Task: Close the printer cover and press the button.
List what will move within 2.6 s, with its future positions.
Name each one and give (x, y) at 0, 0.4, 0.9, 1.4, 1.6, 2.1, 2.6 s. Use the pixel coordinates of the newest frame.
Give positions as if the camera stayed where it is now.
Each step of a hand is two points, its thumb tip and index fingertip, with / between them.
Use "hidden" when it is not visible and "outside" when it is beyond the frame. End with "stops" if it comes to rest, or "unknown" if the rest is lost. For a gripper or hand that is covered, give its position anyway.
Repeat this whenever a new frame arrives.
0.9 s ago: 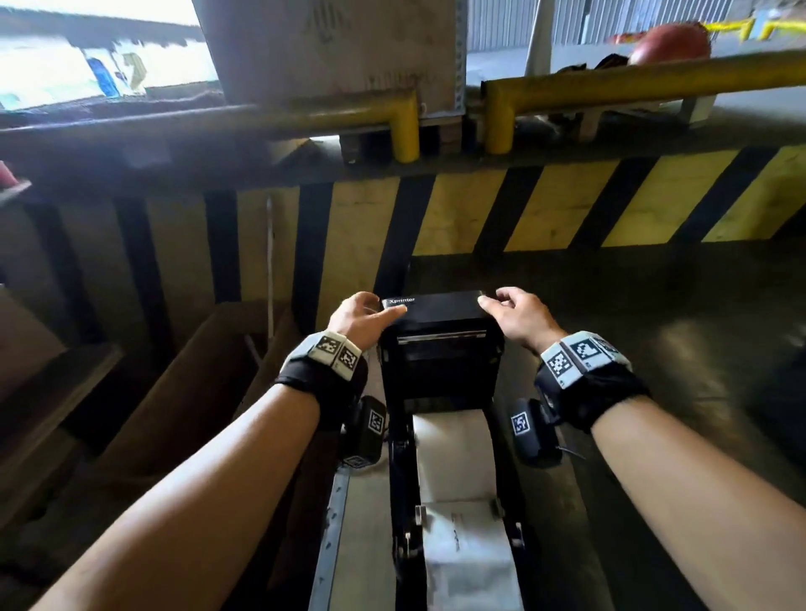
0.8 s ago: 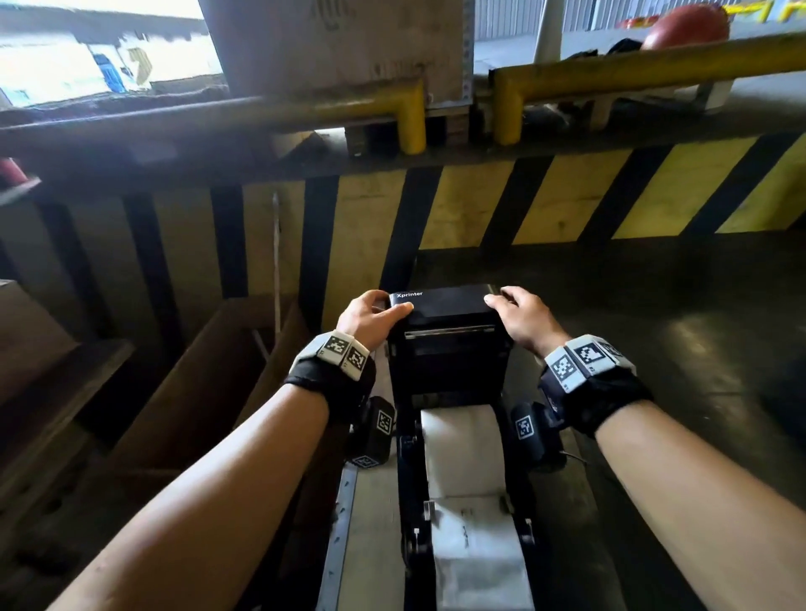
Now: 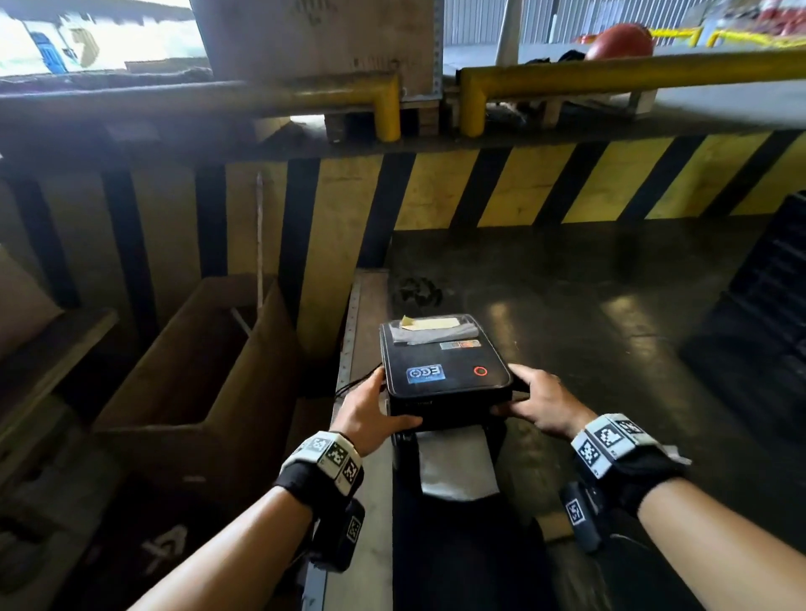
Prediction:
left hand: (420, 417)/(401, 366) (437, 418)/(407, 373) (435, 421)/(403, 368) stops
right hand: (493, 415)/(489, 381) (481, 402)/(496, 369) stops

